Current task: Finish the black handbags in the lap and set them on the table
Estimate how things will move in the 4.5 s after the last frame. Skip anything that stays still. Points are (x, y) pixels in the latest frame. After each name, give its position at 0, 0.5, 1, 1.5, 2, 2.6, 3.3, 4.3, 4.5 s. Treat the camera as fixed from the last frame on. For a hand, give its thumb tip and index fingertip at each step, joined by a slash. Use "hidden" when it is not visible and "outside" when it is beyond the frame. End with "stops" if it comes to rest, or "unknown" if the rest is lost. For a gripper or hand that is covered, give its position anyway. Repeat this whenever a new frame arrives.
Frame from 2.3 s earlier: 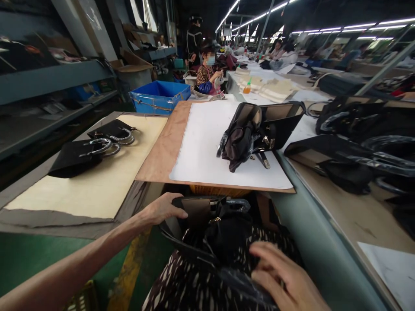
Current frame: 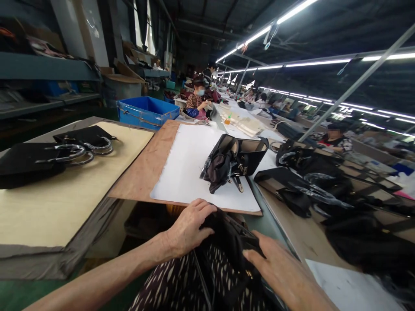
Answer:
black handbag with wrapped handles: (227, 252) (203, 267) (200, 267) (199, 268) (198, 267) (197, 264) (193, 259) (211, 252) (209, 259)
left hand: (211, 233)/(220, 218) (194, 235)/(193, 239) (192, 237)/(193, 241) (192, 236)/(191, 240) (190, 224)/(187, 230) (184, 218)/(183, 225) (179, 217)/(181, 221) (197, 194)/(194, 191) (205, 236)/(190, 198)
right hand: (250, 248)/(244, 237) (226, 251)/(217, 245) (221, 248)/(217, 244) (216, 246)/(210, 244) (217, 237)/(212, 238) (216, 230)/(213, 228) (213, 226)/(209, 230) (214, 211)/(215, 219) (209, 217)/(209, 223)

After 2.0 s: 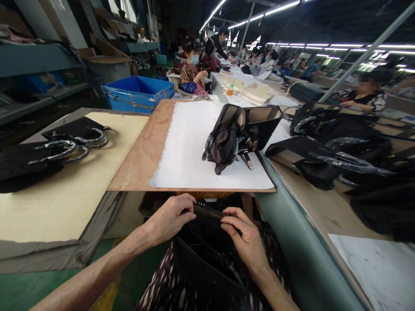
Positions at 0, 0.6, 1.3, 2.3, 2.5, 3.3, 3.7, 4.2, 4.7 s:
black handbag with wrapped handles: (207, 255) (206, 251) (201, 245) (219, 239) (217, 248) (205, 257) (205, 254) (203, 258) (206, 251)
left hand: (193, 214)/(190, 221) (186, 207)/(185, 214) (181, 206)/(182, 210) (196, 181)/(194, 177) (210, 226)/(191, 185) (173, 218)/(194, 211) (174, 212)/(195, 212) (189, 215)/(197, 215) (198, 211)/(194, 213)
right hand: (225, 224)/(220, 225) (224, 216)/(221, 214) (220, 212)/(216, 216) (220, 197)/(222, 204) (214, 203)/(216, 209) (217, 217)/(222, 227) (217, 214)/(222, 225) (218, 217)/(217, 224) (216, 212)/(215, 211)

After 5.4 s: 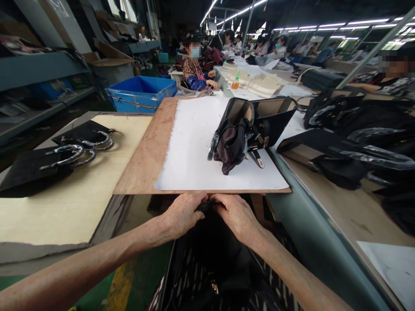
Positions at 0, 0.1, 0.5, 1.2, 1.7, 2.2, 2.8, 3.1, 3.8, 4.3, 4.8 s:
black handbag with wrapped handles: (214, 257) (214, 257) (212, 257) (209, 246) (204, 248) (202, 245) (203, 246) (198, 245) (197, 246) (196, 247) (192, 243)
left hand: (202, 214)/(205, 207) (201, 214)/(204, 208) (199, 210)/(202, 213) (185, 226)/(186, 203) (169, 232)/(180, 225) (174, 228)/(181, 222) (175, 220)/(178, 224) (169, 222)/(184, 216) (202, 218)/(210, 202) (216, 215)/(215, 214) (177, 223)/(181, 217)
right hand: (216, 206)/(211, 205) (213, 204)/(209, 207) (211, 206)/(202, 206) (226, 200)/(234, 208) (236, 212)/(240, 221) (238, 214)/(240, 222) (236, 214)/(241, 223) (232, 213)/(235, 222) (226, 213)/(231, 222) (225, 212)/(229, 220) (214, 205)/(218, 213)

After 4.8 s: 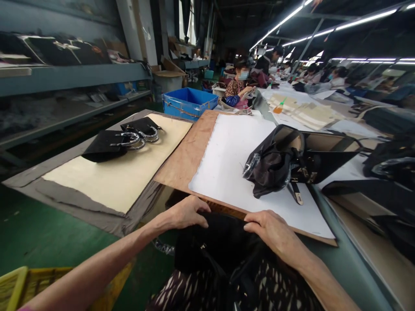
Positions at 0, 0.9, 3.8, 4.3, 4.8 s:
black handbag with wrapped handles: (220, 251) (211, 247) (236, 248) (238, 249) (235, 257)
left hand: (209, 226)/(213, 221) (182, 223)/(188, 225) (199, 230)/(199, 228) (197, 229)/(197, 227) (197, 225)/(196, 230)
right hand: (248, 223)/(251, 233) (231, 218)/(236, 227) (262, 261)/(246, 264) (269, 266)/(246, 264) (256, 278)/(247, 264)

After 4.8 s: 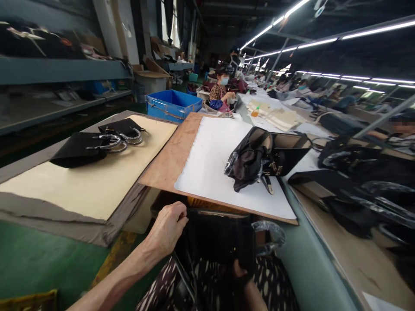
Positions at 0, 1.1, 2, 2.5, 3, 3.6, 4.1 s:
black handbag with wrapped handles: (217, 244) (219, 242) (210, 247) (210, 249) (234, 256) (229, 236) (216, 265)
left hand: (182, 219)/(181, 223) (197, 218)/(196, 221) (200, 219)/(202, 216) (200, 220)/(204, 211) (191, 201)/(190, 206) (206, 241)/(197, 200) (183, 254)/(193, 240)
right hand: (235, 260)/(228, 251) (241, 218)/(239, 221) (209, 217)/(207, 219) (207, 221)/(203, 217) (228, 211)/(228, 217) (245, 209)/(249, 216) (246, 238)/(248, 244)

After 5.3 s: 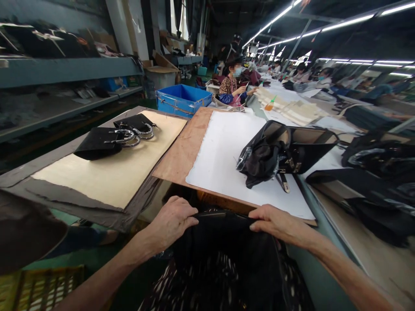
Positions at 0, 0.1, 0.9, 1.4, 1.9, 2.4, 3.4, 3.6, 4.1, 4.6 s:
black handbag with wrapped handles: (227, 249) (228, 249) (230, 251) (230, 251) (222, 247) (219, 249) (220, 245) stops
left hand: (198, 219)/(199, 224) (200, 219)/(210, 211) (228, 220)/(228, 219) (230, 217)/(232, 219) (230, 219)/(230, 223) (229, 222)/(228, 223) (205, 225)/(205, 221) (201, 221)/(203, 219) (195, 220)/(197, 223) (187, 219)/(190, 224)
right hand: (253, 229)/(257, 236) (253, 229)/(257, 238) (254, 231)/(257, 237) (252, 230)/(258, 236) (241, 220)/(241, 223) (235, 217)/(230, 221) (228, 218)/(228, 221) (226, 217)/(230, 223) (226, 217)/(231, 224) (225, 218)/(227, 226)

